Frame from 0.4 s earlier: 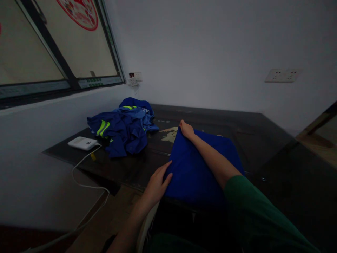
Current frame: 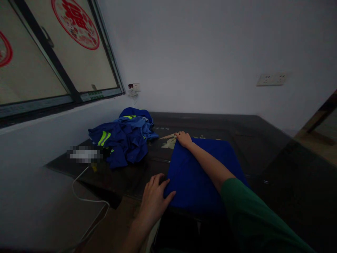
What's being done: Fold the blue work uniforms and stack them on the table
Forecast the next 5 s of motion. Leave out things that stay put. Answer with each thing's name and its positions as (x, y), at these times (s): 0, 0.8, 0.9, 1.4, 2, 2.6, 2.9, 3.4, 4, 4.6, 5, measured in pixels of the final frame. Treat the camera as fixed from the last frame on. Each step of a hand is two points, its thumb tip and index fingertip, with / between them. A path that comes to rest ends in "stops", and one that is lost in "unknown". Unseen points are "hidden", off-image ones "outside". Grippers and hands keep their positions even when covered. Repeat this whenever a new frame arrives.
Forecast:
folded blue work uniform: (202, 174) (211, 177) (211, 177) (211, 177) (211, 177) (211, 177) (211, 177) (211, 177) (211, 177) (211, 177) (211, 180)
left hand: (172, 190)/(170, 181) (192, 152)/(191, 146) unknown
right hand: (176, 138)/(175, 135) (229, 162)/(226, 154) (230, 164)/(227, 156) (229, 236)/(214, 210) (210, 198)/(206, 181) (198, 187)/(195, 175) (211, 197)/(212, 182) (235, 192)/(236, 178) (214, 155)/(212, 148) (247, 171)/(242, 164) (250, 196)/(240, 173)

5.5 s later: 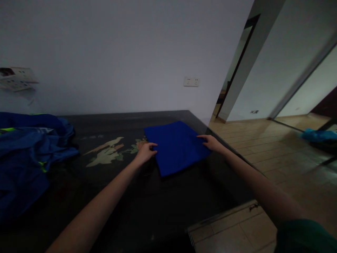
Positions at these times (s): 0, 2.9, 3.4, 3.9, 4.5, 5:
folded blue work uniform: (176, 145) (209, 142) stops
dark blue work shirt with reflective stripe: (18, 179) hidden outside (89, 212) (112, 216) (125, 195)
right hand: (205, 144)/(196, 137) (173, 192)/(169, 183) (161, 198)/(169, 159) (160, 202)/(159, 185) (166, 188)/(168, 171) (172, 185)/(173, 162)

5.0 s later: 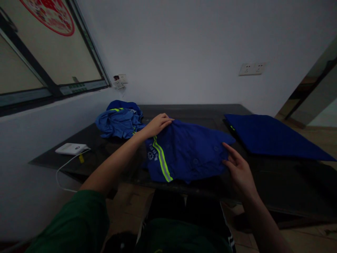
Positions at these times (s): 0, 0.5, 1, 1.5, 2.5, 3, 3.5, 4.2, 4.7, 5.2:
dark blue work shirt with reflective stripe: (184, 153) (183, 160) (185, 160) (182, 177) (181, 186) (177, 186) (206, 182) (203, 190) (193, 183) (193, 185)
left hand: (171, 121)/(175, 122) (138, 165)/(146, 156) (144, 144)/(147, 146) (210, 157)/(215, 154) (158, 171)/(162, 161) (156, 150)/(158, 147) unknown
right hand: (220, 159)/(222, 144) (208, 151)/(205, 146) (190, 149)/(187, 142) (202, 181)/(195, 178) (195, 169)/(190, 173) unknown

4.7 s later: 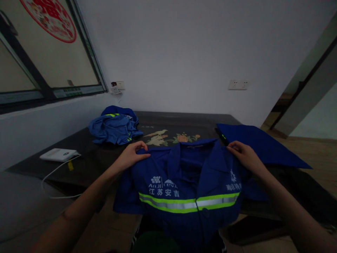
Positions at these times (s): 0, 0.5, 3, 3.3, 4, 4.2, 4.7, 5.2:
dark blue work shirt with reflective stripe: (187, 191) (186, 192) hidden (185, 148) (187, 136) (185, 133) stops
left hand: (151, 155)/(147, 150) (145, 141)/(144, 146) unknown
right hand: (226, 147)/(228, 149) (236, 146)/(237, 147) unknown

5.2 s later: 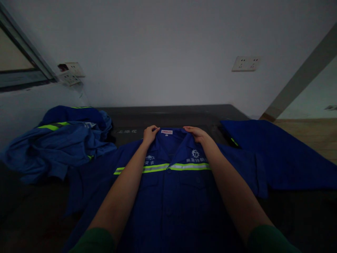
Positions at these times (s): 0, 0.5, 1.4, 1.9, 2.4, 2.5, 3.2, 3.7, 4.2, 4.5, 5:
left hand: (159, 128)/(159, 131) (164, 132)/(165, 129) (162, 129)/(163, 130) (166, 131)/(168, 129) (170, 137)/(173, 132) (170, 137)/(173, 132) (174, 139)/(176, 134) (175, 139)/(175, 134) (175, 139)/(175, 133) (169, 135)/(173, 127) (151, 154)/(151, 144)
right hand: (185, 130)/(182, 128) (180, 131)/(181, 130) (183, 131)/(184, 131) (188, 129)/(184, 127) (179, 134)/(179, 129) (180, 133)/(179, 128) (184, 135)/(182, 134) (180, 133)/(180, 132) (181, 130)/(183, 127) (178, 139)/(177, 135) (176, 153)/(176, 143)

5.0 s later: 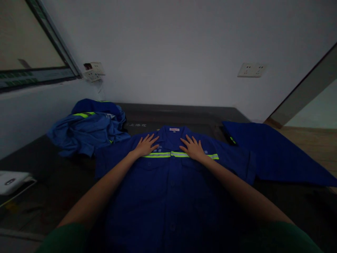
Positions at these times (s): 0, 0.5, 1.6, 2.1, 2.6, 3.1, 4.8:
dark blue work shirt with reflective stripe: (170, 183) (170, 183) (170, 183) (170, 183) (172, 173) (173, 163) (173, 188)
left hand: (158, 145)/(159, 137) (150, 133)/(152, 129) (134, 143)/(137, 136) (121, 139)/(117, 137) (122, 133)/(120, 132) (123, 126)/(120, 124) (72, 242)/(72, 247)
right hand: (180, 145)/(181, 138) (180, 141)/(181, 134) (180, 140)/(181, 133) (206, 130)/(207, 124) (231, 138)/(233, 136) (232, 127)/(232, 126) unknown

